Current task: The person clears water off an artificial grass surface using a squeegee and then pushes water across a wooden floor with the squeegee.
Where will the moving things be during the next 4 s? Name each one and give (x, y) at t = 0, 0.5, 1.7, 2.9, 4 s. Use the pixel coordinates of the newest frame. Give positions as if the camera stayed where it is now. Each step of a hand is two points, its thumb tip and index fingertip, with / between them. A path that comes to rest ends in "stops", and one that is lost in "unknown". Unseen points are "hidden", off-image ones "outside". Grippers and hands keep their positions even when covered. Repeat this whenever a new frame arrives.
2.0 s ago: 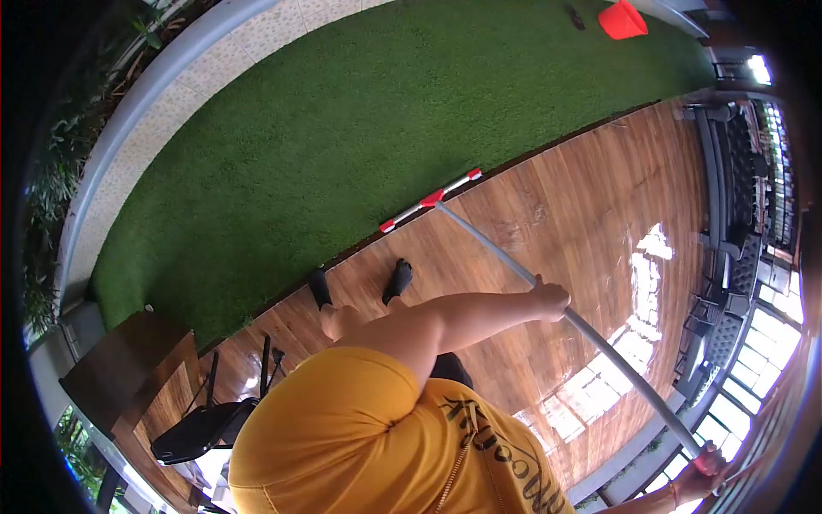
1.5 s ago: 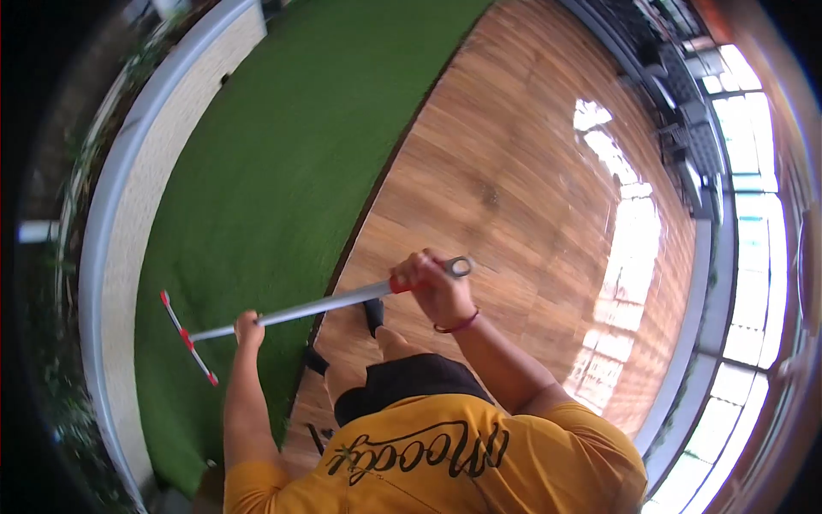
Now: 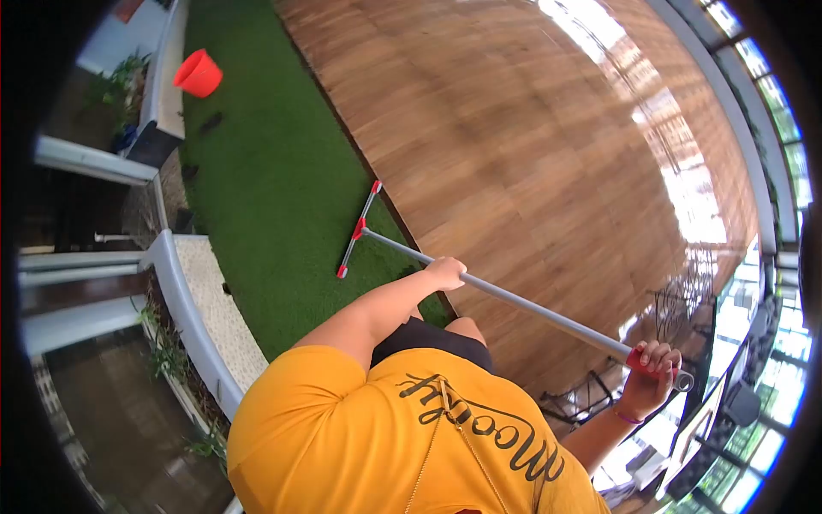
long-handled grey and red floor squeegee: (473, 280) (479, 449) (510, 441) (573, 326) (623, 115)
left hand: (459, 281)/(456, 280) (472, 425)/(464, 416) (494, 415)/(495, 414) (545, 321)/(540, 318) (610, 155)/(598, 149)
right hand: (671, 366)/(660, 371) outside outside outside (764, 166)/(754, 177)

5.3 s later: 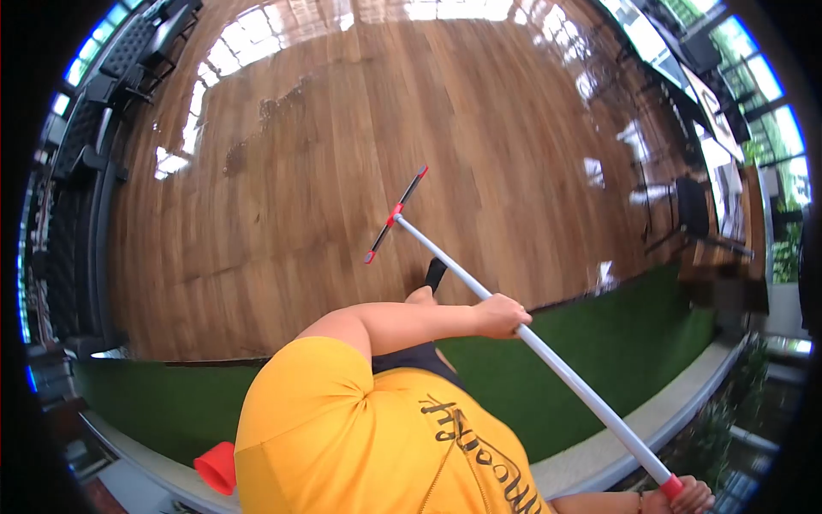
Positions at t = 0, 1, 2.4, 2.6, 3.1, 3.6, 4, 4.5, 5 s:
long-handled grey and red floor squeegee: (527, 335) (360, 387) (245, 279) (288, 340) (253, 184) (236, 161) (228, 176) (247, 441) (268, 333)
left hand: (517, 331)/(515, 325) (381, 377)/(384, 378) (284, 279)/(288, 281) (325, 343)/(330, 345) (293, 198)/(298, 195) (271, 186)/(276, 187) (271, 196)/(272, 194) (272, 444)/(279, 443) (302, 334)/(305, 331)
right hand: outside outside (264, 485)/(262, 482) outside (231, 286)/(233, 301) (138, 229)/(141, 253) (154, 290)/(156, 288) unknown

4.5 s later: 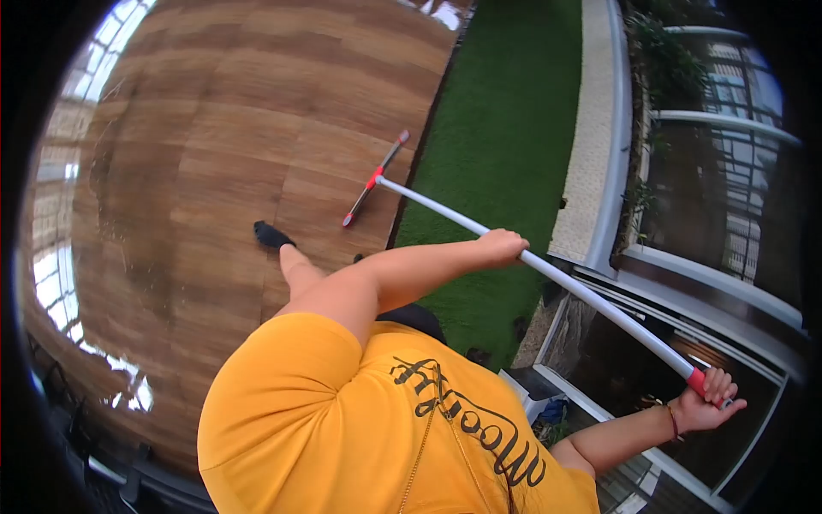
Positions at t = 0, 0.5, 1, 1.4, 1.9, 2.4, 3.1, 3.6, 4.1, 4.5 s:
long-handled grey and red floor squeegee: (529, 258) (411, 166) (245, 133) (101, 156) (94, 117) hidden hidden hidden hidden hidden
left hand: (517, 262)/(517, 253) (403, 174)/(401, 169) (268, 146)/(266, 143) (159, 142)/(157, 144) (145, 117)/(149, 110) (152, 33)/(147, 37) unknown
right hand: (745, 396)/(723, 398) (671, 262)/(650, 269) (524, 119)/(496, 155) unknown

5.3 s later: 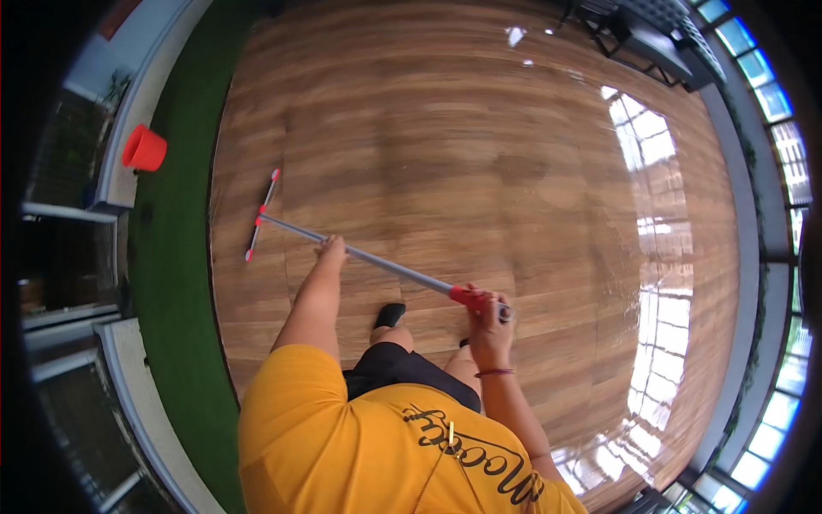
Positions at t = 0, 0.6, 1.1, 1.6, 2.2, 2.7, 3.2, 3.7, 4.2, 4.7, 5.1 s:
long-handled grey and red floor squeegee: (355, 252) (662, 313) (683, 303) (458, 130) (646, 148) (610, 116) (584, 147) (688, 160) (502, 20) (568, 72) (637, 111)
left hand: (351, 258)/(342, 243) (650, 315)/(649, 313) (667, 306)/(663, 299) (434, 150)/(424, 153) (641, 162)/(640, 164) (604, 137)/(600, 138) (562, 168)/(564, 169) (677, 190)/(674, 187) (485, 53)/(477, 54) (561, 101)/(553, 103) (627, 144)/(623, 144)
right hand: (496, 299)/(488, 300) (762, 371)/(756, 371) (780, 389)/(768, 394) (599, 155)/(591, 159) (785, 164)/(781, 172) (771, 162)/(766, 174) (701, 170)/(699, 179) unknown

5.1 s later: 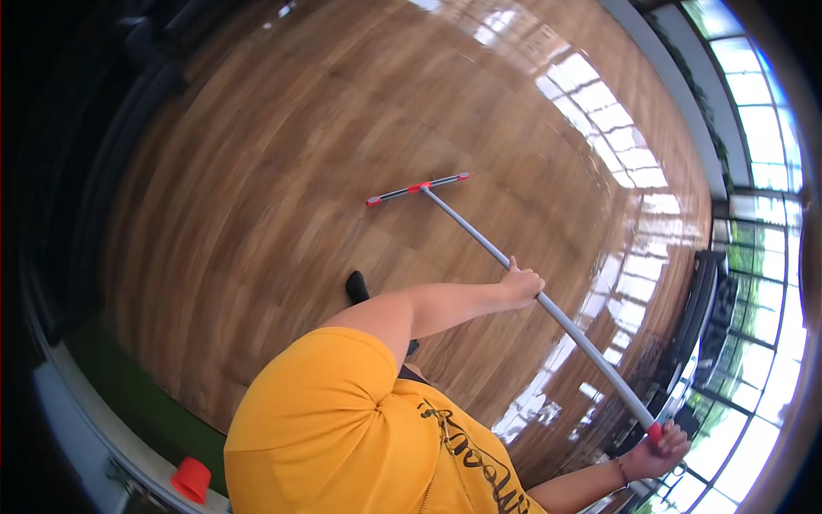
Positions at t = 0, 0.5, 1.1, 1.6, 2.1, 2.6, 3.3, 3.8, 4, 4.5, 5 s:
long-handled grey and red floor squeegee: (546, 302) (546, 479) (582, 320) (584, 422) (602, 382) (583, 458) (650, 309) (645, 356) (655, 314) (632, 378) (620, 387)
left hand: (541, 302)/(536, 299) (526, 465)/(521, 459) (547, 300)/(544, 298) (549, 418)/(553, 414) (569, 363)/(569, 363) (558, 451)/(560, 448) (618, 299)/(617, 294) (612, 359)/(613, 360) (620, 312)/(621, 315) (603, 375)/(604, 376) (589, 369)/(590, 370)
right hand: (689, 449)/(671, 460) outside (612, 441)/(602, 442) outside (611, 484)/(604, 482) outside (666, 398)/(663, 388) (699, 452)/(690, 449) (693, 415)/(687, 407) (666, 488)/(659, 479) (623, 478)/(620, 468)

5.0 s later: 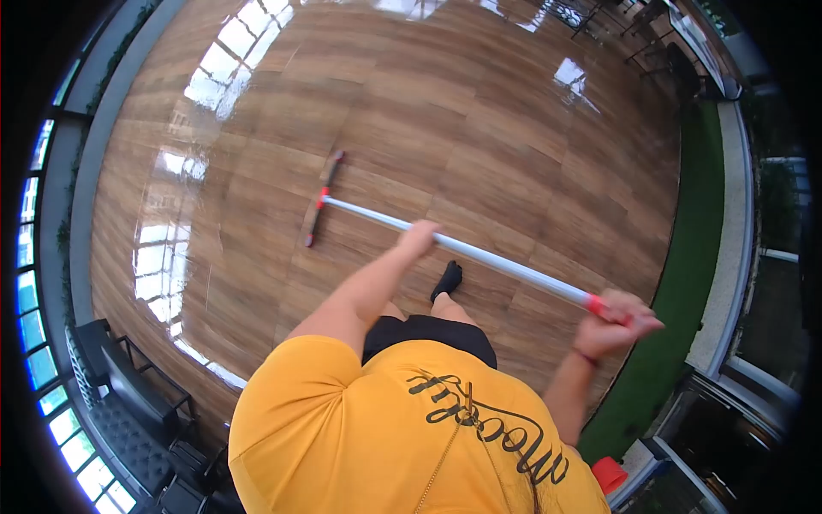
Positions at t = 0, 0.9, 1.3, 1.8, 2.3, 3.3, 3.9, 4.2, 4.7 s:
long-handled grey and red floor squeegee: (444, 240) (523, 117) (333, 28) (372, 28) (282, 17) (204, 29) (186, 19) (161, 65) (198, 7)
left hand: (434, 245)/(439, 237) (523, 146)/(522, 145) (364, 54)/(361, 59) (402, 60)/(402, 60) (299, 51)/(295, 53) (229, 45)/(228, 49) (218, 24)/(219, 24) (190, 78)/(188, 78) (225, 25)/(222, 26)
right hand: (661, 334)/(628, 330) (775, 193)/(744, 167) outside unknown

